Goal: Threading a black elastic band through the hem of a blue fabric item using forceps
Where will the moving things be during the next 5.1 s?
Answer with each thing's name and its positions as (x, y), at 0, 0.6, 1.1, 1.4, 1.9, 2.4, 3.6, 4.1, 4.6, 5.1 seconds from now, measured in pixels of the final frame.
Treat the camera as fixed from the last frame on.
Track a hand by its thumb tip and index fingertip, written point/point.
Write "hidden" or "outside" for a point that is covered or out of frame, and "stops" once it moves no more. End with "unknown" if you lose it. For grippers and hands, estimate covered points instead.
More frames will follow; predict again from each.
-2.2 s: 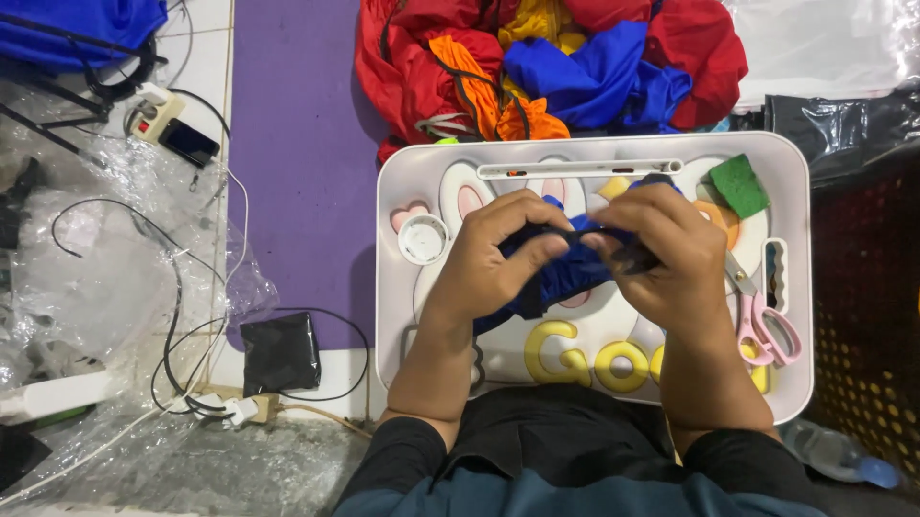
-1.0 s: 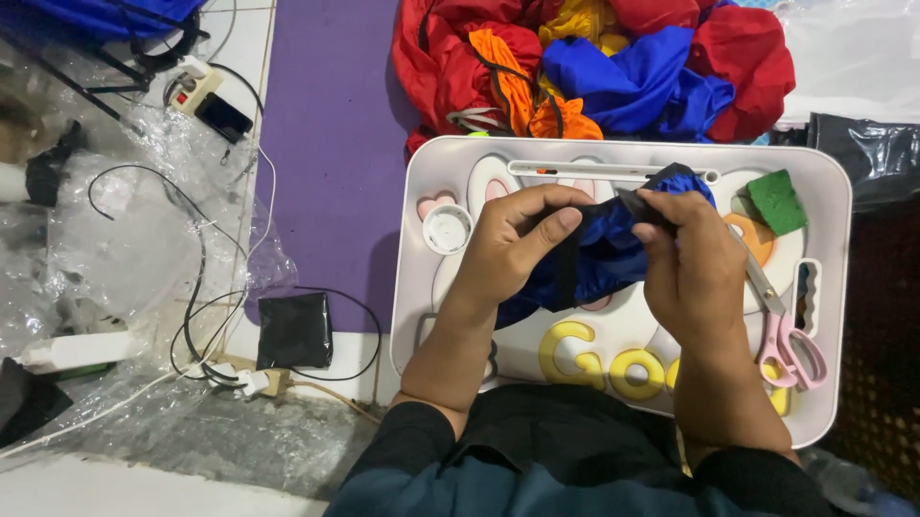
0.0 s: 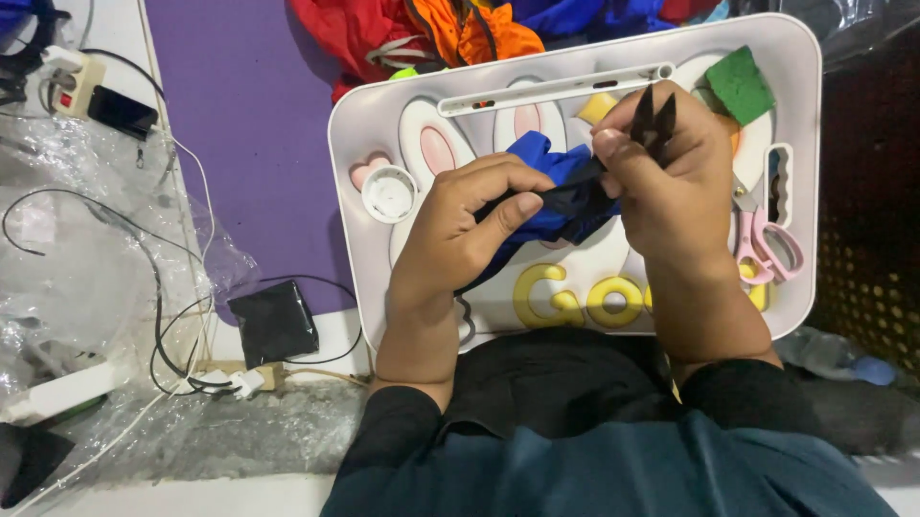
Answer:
blue fabric item with black elastic trim: (553, 208) (547, 228) (538, 217) (539, 219) (539, 220) (542, 213) (538, 225) (544, 223) (535, 216) (536, 214)
black thread snips: (651, 132) (606, 123) (615, 166) (571, 179) (576, 175) (598, 156) (664, 131) (623, 150) (607, 149) (565, 166)
left hand: (534, 205)/(549, 195) (540, 229)/(529, 218) (513, 192)/(508, 178) (513, 190)/(513, 178) (516, 184)/(515, 179) (518, 171)/(530, 161) (496, 179)/(511, 191) (516, 207)/(505, 196) (509, 184)/(507, 155) (516, 181)/(514, 156)
right hand: (607, 141)/(612, 132) (565, 151)/(573, 130) (596, 188)/(601, 140) (565, 202)/(568, 161) (563, 188)/(572, 153) (585, 163)/(584, 127) (618, 150)/(633, 124) (587, 159)/(592, 141) (579, 169)/(586, 117) (556, 185)/(566, 153)

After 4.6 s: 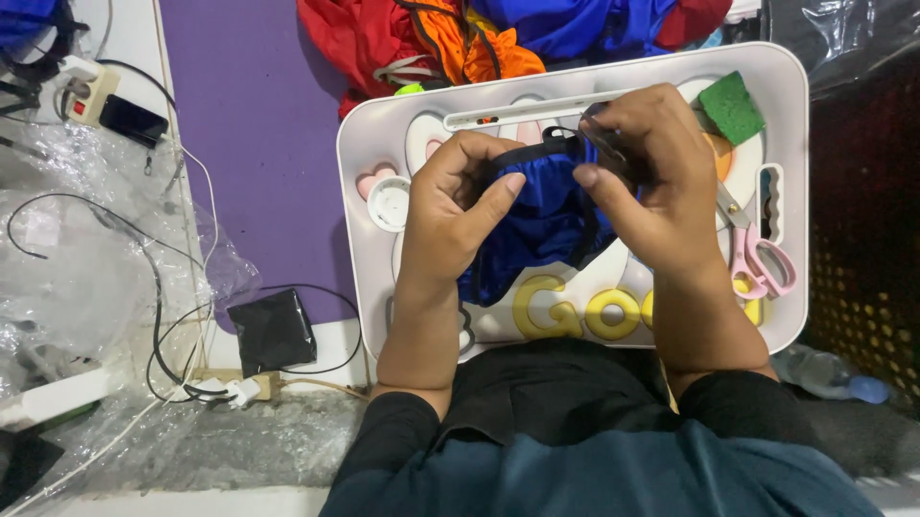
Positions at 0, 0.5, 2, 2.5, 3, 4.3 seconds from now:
black thread snips: (611, 155) (570, 171) (710, 106) (639, 146) (599, 224) (576, 178)
left hand: (515, 187)/(514, 159) (523, 184)/(521, 159) (464, 175)/(475, 185) (488, 182)/(506, 183) (532, 180)/(543, 189) (529, 180)/(544, 183)
right hand: (583, 174)/(592, 124) (561, 189)/(571, 158) (663, 147)/(663, 122) (591, 155)/(596, 137) (549, 186)/(556, 193) (563, 181)/(572, 157)

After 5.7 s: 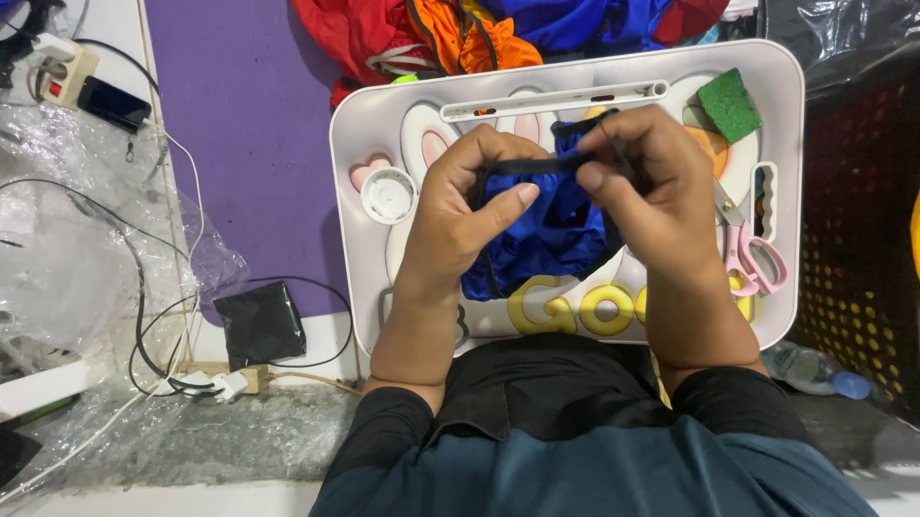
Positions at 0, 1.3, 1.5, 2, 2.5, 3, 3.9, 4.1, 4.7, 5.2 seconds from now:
black thread snips: (627, 164) (576, 174) (571, 172) (609, 169) (616, 174) (631, 184) (600, 172) (579, 171) (572, 164) (591, 164)
left hand: (536, 195)/(513, 192) (527, 201)/(508, 187) (529, 191)/(508, 187) (529, 192)/(518, 159) (546, 188)/(552, 142) (550, 183)/(568, 151) (534, 168)/(530, 158) (539, 174)/(538, 165) (532, 171)/(528, 162) (502, 161)/(495, 151)
right hand: (577, 169)/(587, 153) (569, 199)/(577, 157) (565, 181)/(565, 160) (582, 183)/(594, 147) (574, 182)/(583, 143) (585, 166)/(588, 172) (588, 196)/(597, 156) (582, 194)/(585, 154) (573, 180)/(578, 153) (579, 183)/(590, 144)

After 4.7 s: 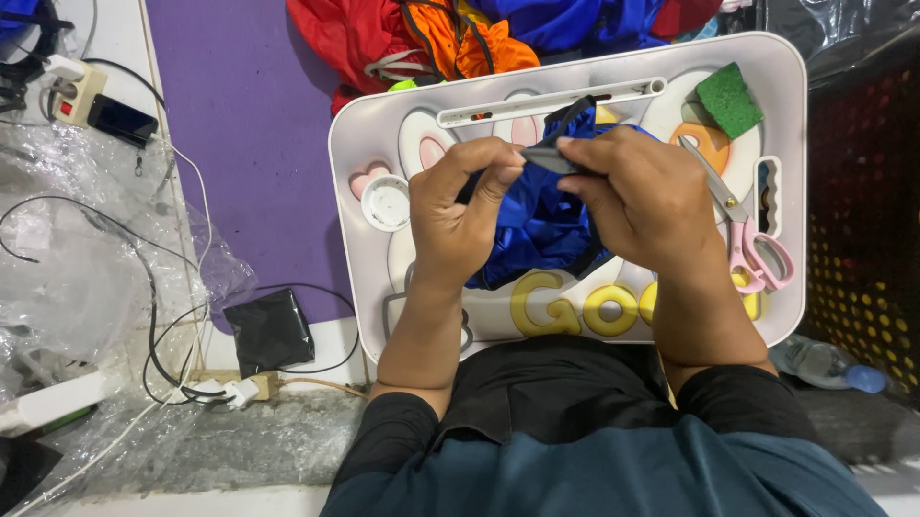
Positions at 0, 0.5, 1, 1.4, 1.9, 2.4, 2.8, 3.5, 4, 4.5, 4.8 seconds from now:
blue fabric item with black elastic trim: (543, 218) (539, 216) (542, 214) (553, 207) (541, 211) (554, 200) (553, 199) (530, 218) (534, 219) (551, 194) (552, 190)
black thread snips: (563, 159) (582, 159) (630, 169) (654, 146) (662, 141) (662, 172) (659, 166) (702, 147) (707, 143) (657, 198) (604, 211)
left hand: (522, 168)/(517, 159) (491, 160)/(484, 150) (483, 154)/(459, 94) (514, 174)/(519, 168) (464, 171)/(473, 184) (511, 182)/(521, 176) (510, 168)/(506, 147) (401, 172)/(419, 200) (415, 169)/(433, 201) (517, 187)/(519, 178) (522, 189)/(522, 172)
right hand: (565, 175)/(569, 149) (571, 179)/(581, 139) (601, 177)/(591, 168) (619, 153)/(617, 157) (628, 147)/(625, 159) (604, 147)/(626, 122) (596, 152)/(607, 155) (646, 153)/(647, 159) (654, 149)/(655, 156) (584, 166)/(632, 122) (571, 175)/(578, 165)

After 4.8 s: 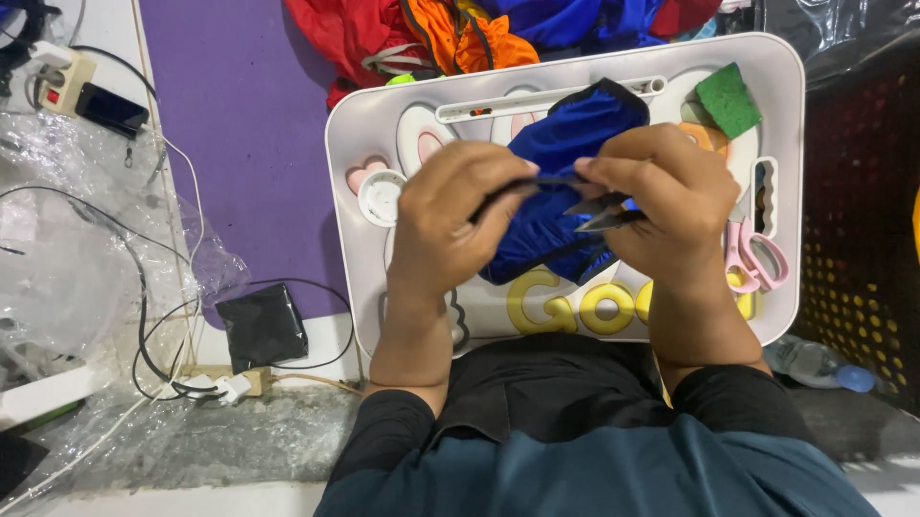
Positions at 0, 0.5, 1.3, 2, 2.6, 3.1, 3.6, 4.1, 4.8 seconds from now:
blue fabric item with black elastic trim: (558, 190) (534, 177) (543, 192) (543, 192) (551, 196) (550, 207) stops
black thread snips: (609, 213) (658, 190) (742, 130) (671, 152) (675, 171) (717, 143) (726, 124) (693, 134) (674, 156)
left hand: (527, 188)/(529, 171) (450, 187)/(427, 172) (408, 170)/(425, 183) (454, 167)/(468, 171) (513, 181)/(512, 158) (474, 167)/(479, 186) (487, 163)/(486, 174) (523, 178)/(506, 174) (521, 170)/(519, 161)
right hand: (577, 175)/(585, 165) (588, 173)/(606, 149) (687, 143)/(688, 142) (626, 140)/(624, 118) (620, 159)/(623, 164) (664, 151)/(668, 152) (672, 126)/(674, 132) (649, 117)/(663, 97) (626, 149)/(630, 153)

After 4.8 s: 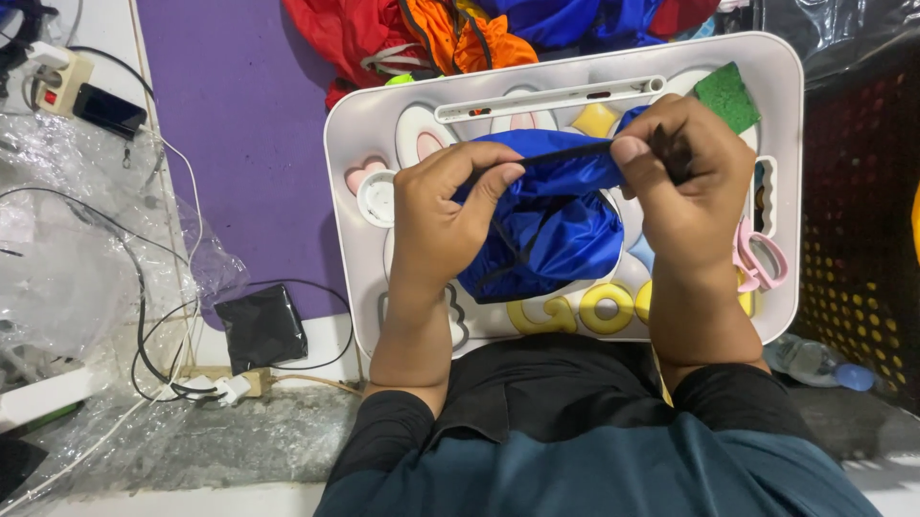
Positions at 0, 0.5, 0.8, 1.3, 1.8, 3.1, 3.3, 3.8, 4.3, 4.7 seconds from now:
blue fabric item with black elastic trim: (549, 213) (533, 215) (531, 219) (530, 221) (533, 229) (542, 238) (537, 233) stops
black thread snips: (671, 154) (705, 122) (700, 118) (666, 119) (611, 178) (613, 161) (622, 148) (571, 169) (567, 168) (606, 160)
left hand: (518, 169)/(516, 160) (487, 165)/(488, 184) (480, 168)/(486, 188) (486, 189)/(494, 165) (530, 194)/(539, 164) (530, 186)/(540, 176) (524, 180)/(537, 169) (510, 174)/(525, 156) stops
right hand: (624, 147)/(627, 151) (658, 128)/(662, 133) (655, 129)/(656, 128) (623, 130)/(625, 131) (564, 176)/(571, 163) (574, 166)/(569, 137) (597, 170)/(598, 118) (564, 193)/(572, 143) (565, 189)/(568, 148) (592, 181)/(596, 132)

